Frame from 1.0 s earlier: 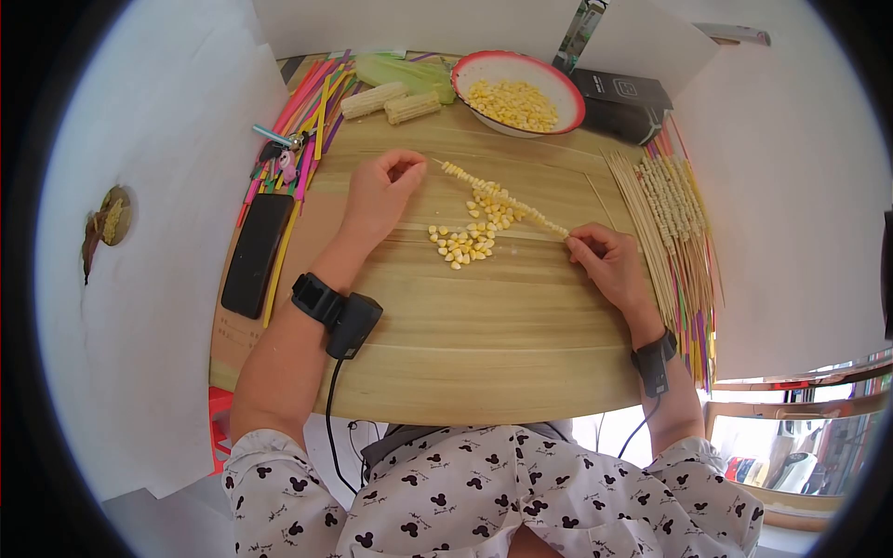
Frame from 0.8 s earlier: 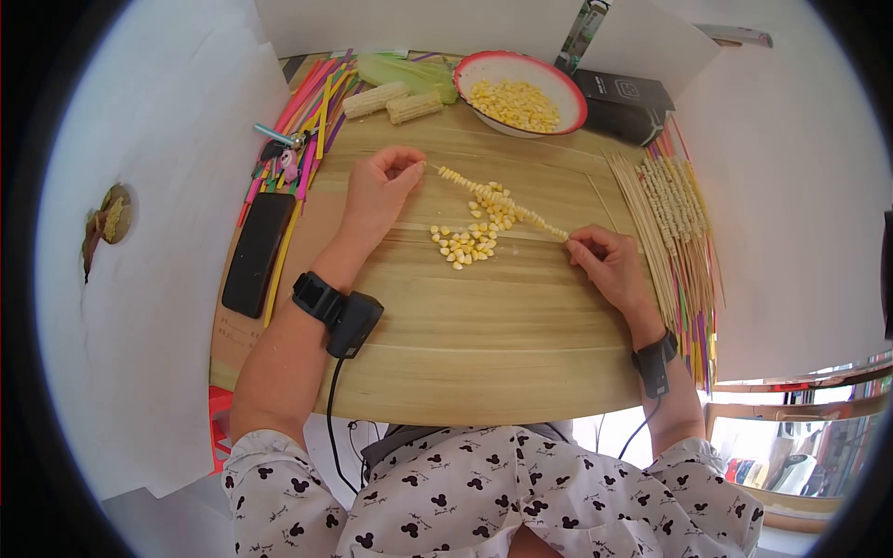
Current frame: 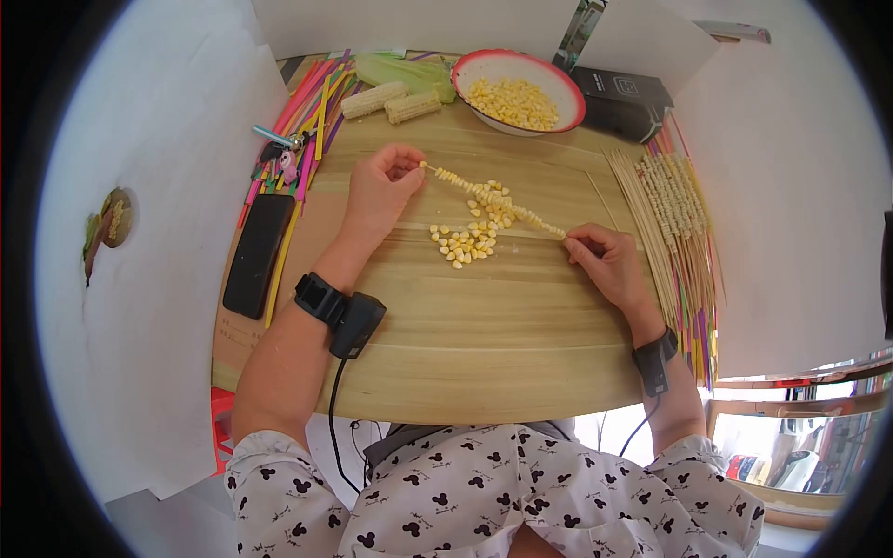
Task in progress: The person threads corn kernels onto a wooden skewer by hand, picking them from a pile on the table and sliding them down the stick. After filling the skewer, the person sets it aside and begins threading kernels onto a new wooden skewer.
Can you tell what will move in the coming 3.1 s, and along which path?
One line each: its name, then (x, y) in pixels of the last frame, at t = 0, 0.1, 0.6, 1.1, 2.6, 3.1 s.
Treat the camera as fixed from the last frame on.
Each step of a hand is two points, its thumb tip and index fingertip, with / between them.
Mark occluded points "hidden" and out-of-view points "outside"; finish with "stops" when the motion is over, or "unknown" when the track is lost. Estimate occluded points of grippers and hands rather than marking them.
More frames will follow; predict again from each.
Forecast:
wooden skewer threaded with corn kernels: (500, 201) (499, 201) (496, 203) (490, 203) (522, 181) (521, 183)
left hand: (422, 172)/(423, 161) (421, 173)/(422, 161) (414, 169)/(413, 160) (412, 168)/(411, 159) (451, 190)/(460, 173) (463, 211)/(470, 205)
right hand: (569, 244)/(568, 244) (569, 244)/(568, 244) (565, 246)/(565, 244) (561, 247)/(561, 245) (582, 230)/(581, 232) (580, 231)/(581, 230)

